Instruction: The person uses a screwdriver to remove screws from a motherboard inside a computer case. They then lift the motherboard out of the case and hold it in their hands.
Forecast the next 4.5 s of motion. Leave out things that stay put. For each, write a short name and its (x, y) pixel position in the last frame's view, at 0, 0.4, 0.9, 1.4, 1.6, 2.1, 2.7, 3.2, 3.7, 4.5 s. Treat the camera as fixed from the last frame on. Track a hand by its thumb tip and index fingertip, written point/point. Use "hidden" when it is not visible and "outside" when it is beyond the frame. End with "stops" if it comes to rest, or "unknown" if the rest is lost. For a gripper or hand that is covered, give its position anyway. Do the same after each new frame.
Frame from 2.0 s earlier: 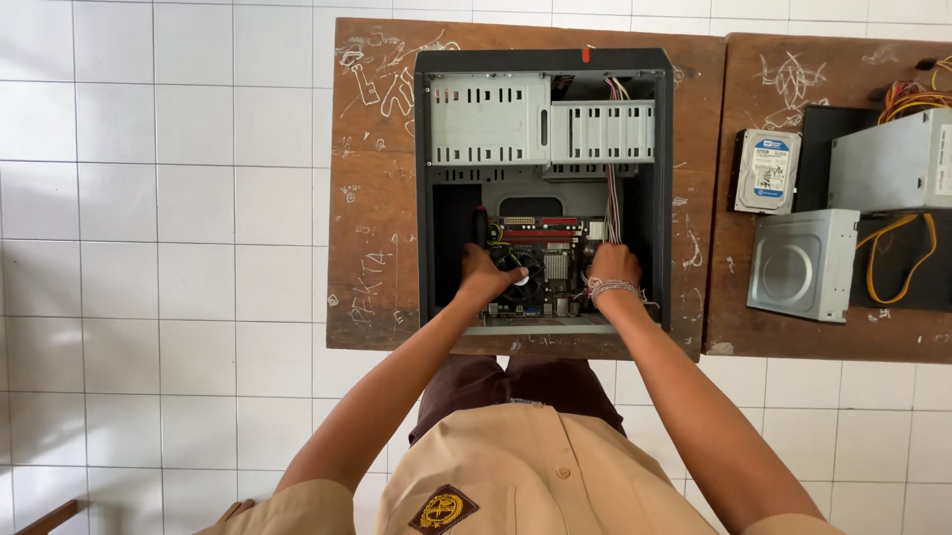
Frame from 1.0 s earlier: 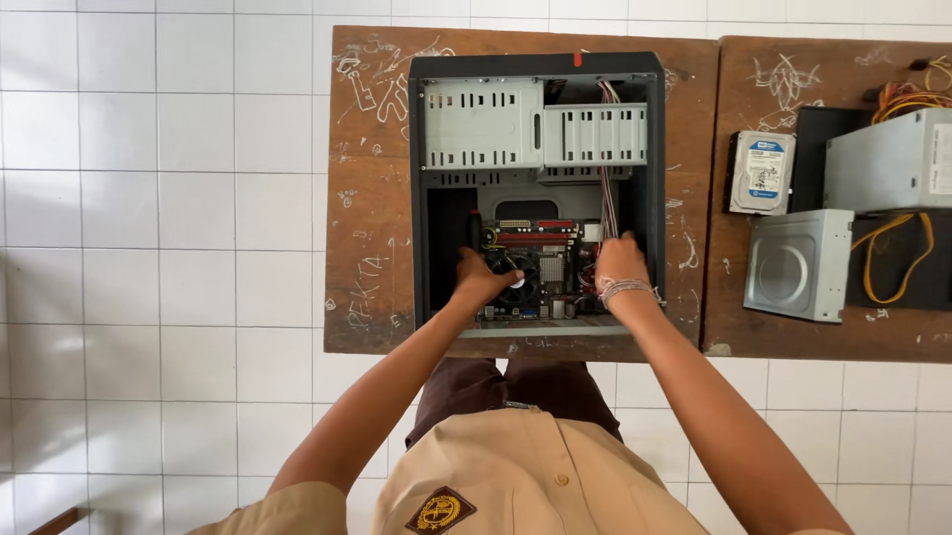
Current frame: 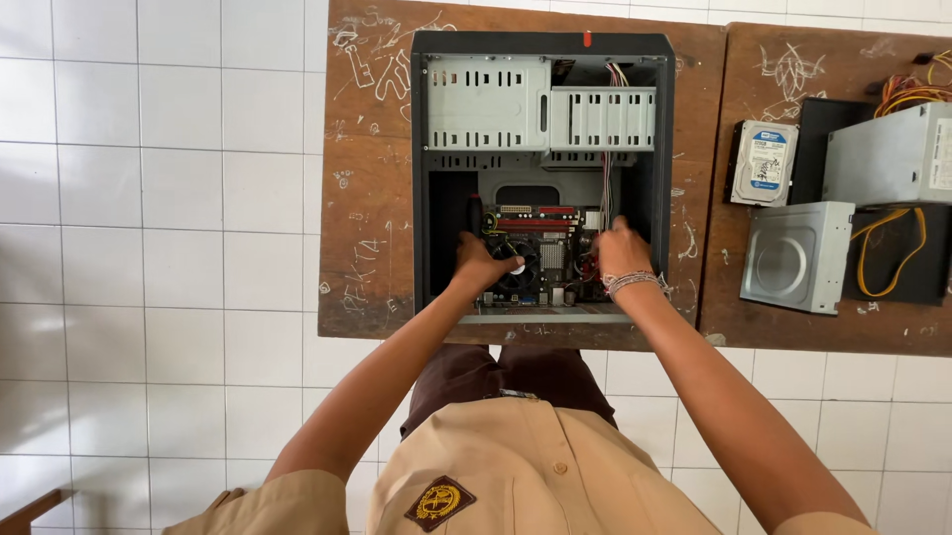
right hand: (606, 245)/(602, 251) (611, 240)/(601, 248) (609, 250)/(610, 255) (603, 256)/(602, 264) (601, 259)/(599, 267) (592, 260)/(595, 266) (590, 262)/(595, 265) (591, 263)/(596, 265) (594, 259)/(597, 262) (604, 255)/(601, 261)

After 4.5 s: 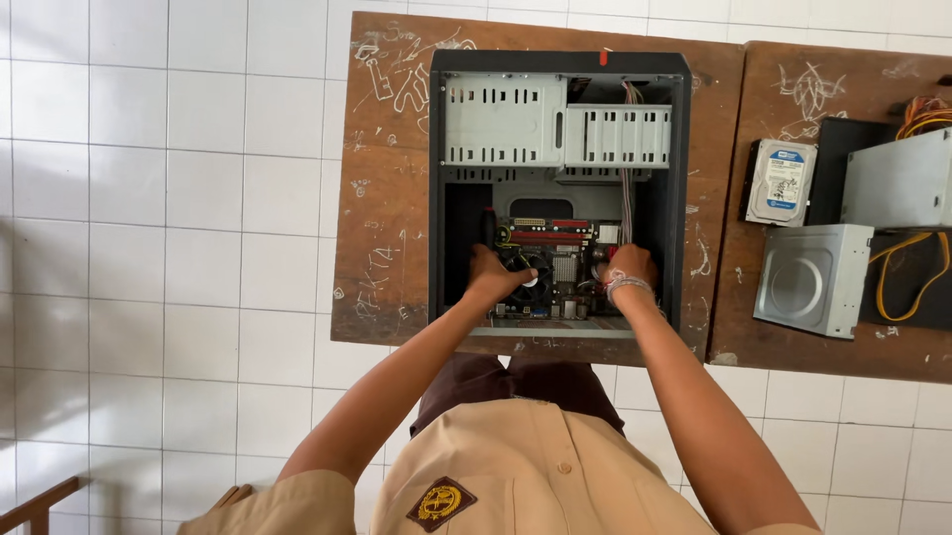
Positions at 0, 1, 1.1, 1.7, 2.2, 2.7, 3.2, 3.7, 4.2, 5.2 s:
red and black screwdriver: (488, 235) (488, 239) (489, 238) (488, 239) (489, 239) (486, 241) (570, 232) (558, 219) (568, 224) (583, 235)
bundle of thin front-panel wires: (626, 208) (621, 211) (621, 211) (627, 215) (620, 216) (611, 215) (600, 215) (594, 212) (596, 212) (617, 213)
left hand: (529, 272)/(486, 253) (529, 275)/(485, 256) (531, 275)/(487, 256) (529, 275)/(485, 255) (530, 275)/(488, 257) (529, 279)/(489, 264) (591, 265)/(568, 254) (578, 246)/(561, 237) (593, 257)/(572, 241) (598, 261)/(589, 249)
right hand: (615, 269)/(613, 276) (634, 231)/(627, 215) (616, 262)/(631, 250) (624, 260)/(625, 264) (615, 262)/(616, 259) (611, 267)/(603, 244) (595, 270)/(590, 256) (602, 304)/(581, 267) (708, 275)/(694, 243) (621, 246)/(618, 241)

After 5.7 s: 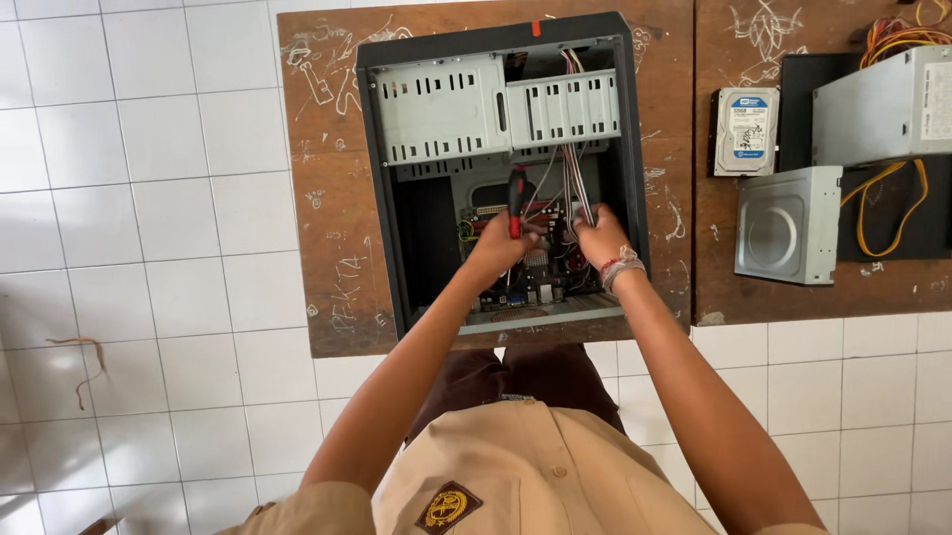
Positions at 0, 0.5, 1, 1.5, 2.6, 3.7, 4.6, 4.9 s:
red and black screwdriver: (515, 213) (493, 216) (497, 203) (510, 198) (505, 208) (462, 216) (545, 201) (545, 191)
left hand: (538, 233)/(531, 227) (523, 215)/(506, 216) (536, 213)/(525, 214) (551, 216)/(527, 218) (549, 218)/(527, 223) (493, 232)/(477, 233) (569, 236)/(550, 222) (568, 233)/(540, 207)
right hand: (572, 222)/(575, 215) (529, 259)/(536, 235) (565, 219)/(555, 207) (581, 209)/(564, 203) (568, 209)/(561, 213) (605, 236)/(592, 221) (581, 244)/(582, 237) (583, 245)/(559, 230)

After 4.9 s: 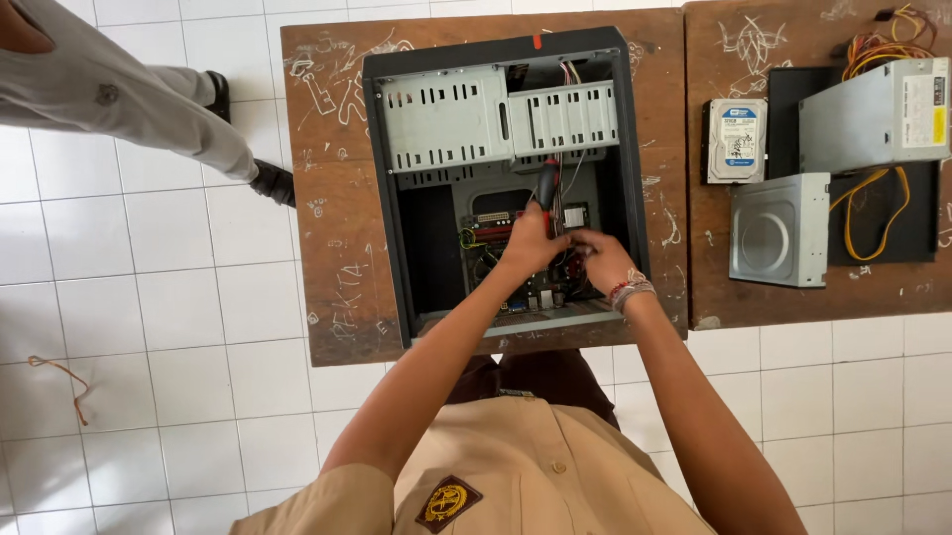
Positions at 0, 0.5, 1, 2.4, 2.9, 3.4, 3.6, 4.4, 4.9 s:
red and black screwdriver: (546, 199) (537, 200) (562, 199) (577, 223) (548, 215) (518, 236) (492, 234) (447, 235) (458, 227)
left hand: (569, 239)/(541, 214) (552, 239)/(529, 214) (579, 233)/(566, 220) (583, 247)/(577, 242) (554, 242)/(552, 236) (522, 258)/(524, 252) (500, 255)/(500, 251) (453, 256)/(449, 250) (489, 254)/(464, 243)
right hand: (584, 251)/(560, 237) (594, 274)/(593, 264) (592, 267)/(592, 263) (652, 236)/(636, 223) (570, 281)/(571, 275) (580, 252)/(587, 253) (571, 263)/(584, 261) (585, 248)/(592, 250) (578, 254)/(586, 256)

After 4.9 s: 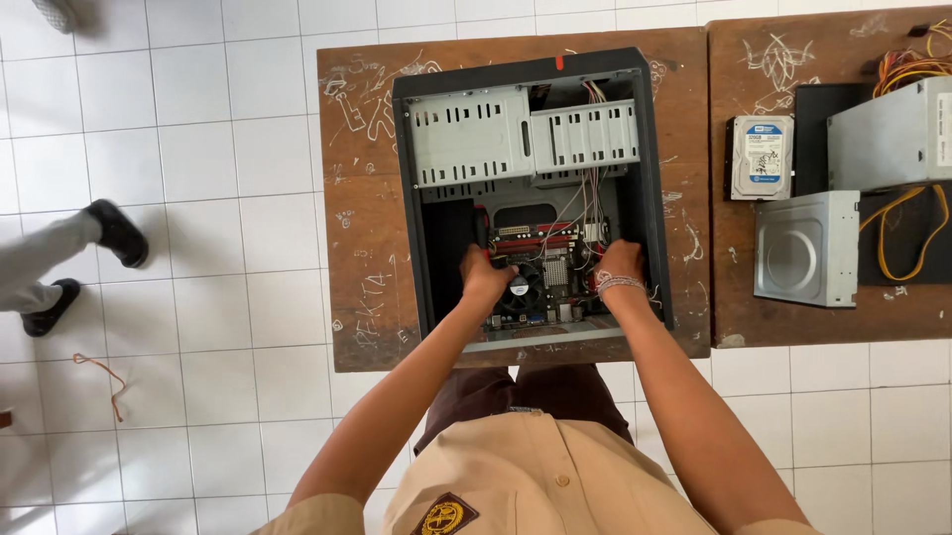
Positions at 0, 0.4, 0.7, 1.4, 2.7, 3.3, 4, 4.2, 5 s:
red and black screwdriver: (482, 239) (482, 238) (485, 240) (484, 239) (560, 222) (550, 225) (553, 228) (552, 230) (535, 224)
left hand: (512, 266)/(488, 254) (515, 267)/(489, 258) (515, 266)/(492, 257) (514, 267)/(490, 258) (591, 248)/(566, 237) (576, 249)/(557, 242) (576, 250)/(559, 244) (577, 252)/(559, 244) (572, 238)/(548, 236)
right hand: (600, 268)/(608, 270) (597, 269)/(608, 274) (599, 266)/(610, 268) (599, 252)/(607, 255) (623, 272)/(614, 242) (603, 261)/(604, 256) (605, 262)/(601, 255) (596, 265)/(597, 257) (589, 265)/(593, 252)

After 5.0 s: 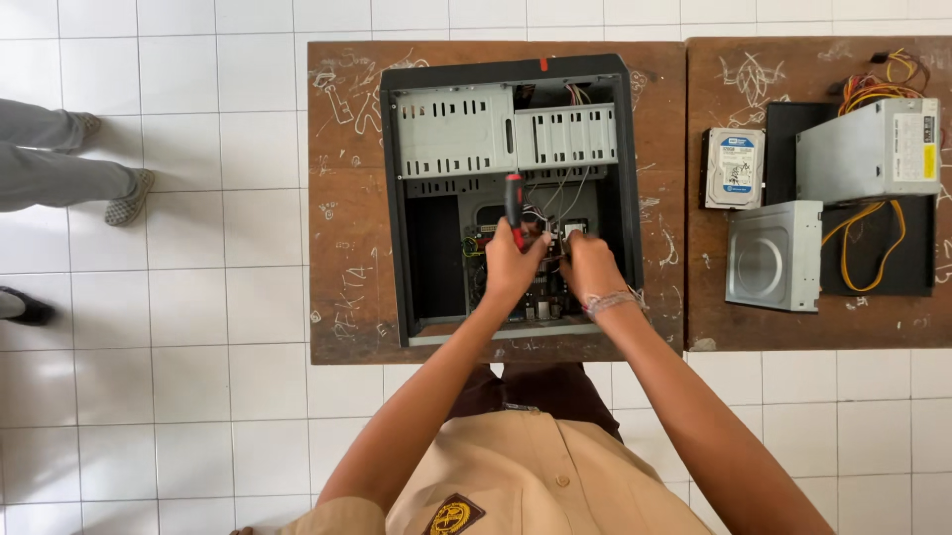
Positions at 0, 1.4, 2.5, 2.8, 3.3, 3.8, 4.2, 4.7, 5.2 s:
red and black screwdriver: (515, 220) (454, 213) (460, 249) (460, 247) (469, 245) (483, 248) (481, 242) (481, 248) (478, 254)
left hand: (549, 234)/(527, 233) (453, 237)/(450, 228) (463, 273)/(465, 269) (469, 269)/(465, 267) (481, 254)/(465, 260) (499, 263)/(474, 260) (495, 254)/(464, 246) (495, 259)/(455, 252) (488, 266)/(465, 258)
right hand: (566, 264)/(571, 252) (574, 249)/(578, 233) (570, 261)/(590, 254) (566, 263)/(582, 259) (560, 258)/(593, 248) (569, 261)/(588, 248) stops

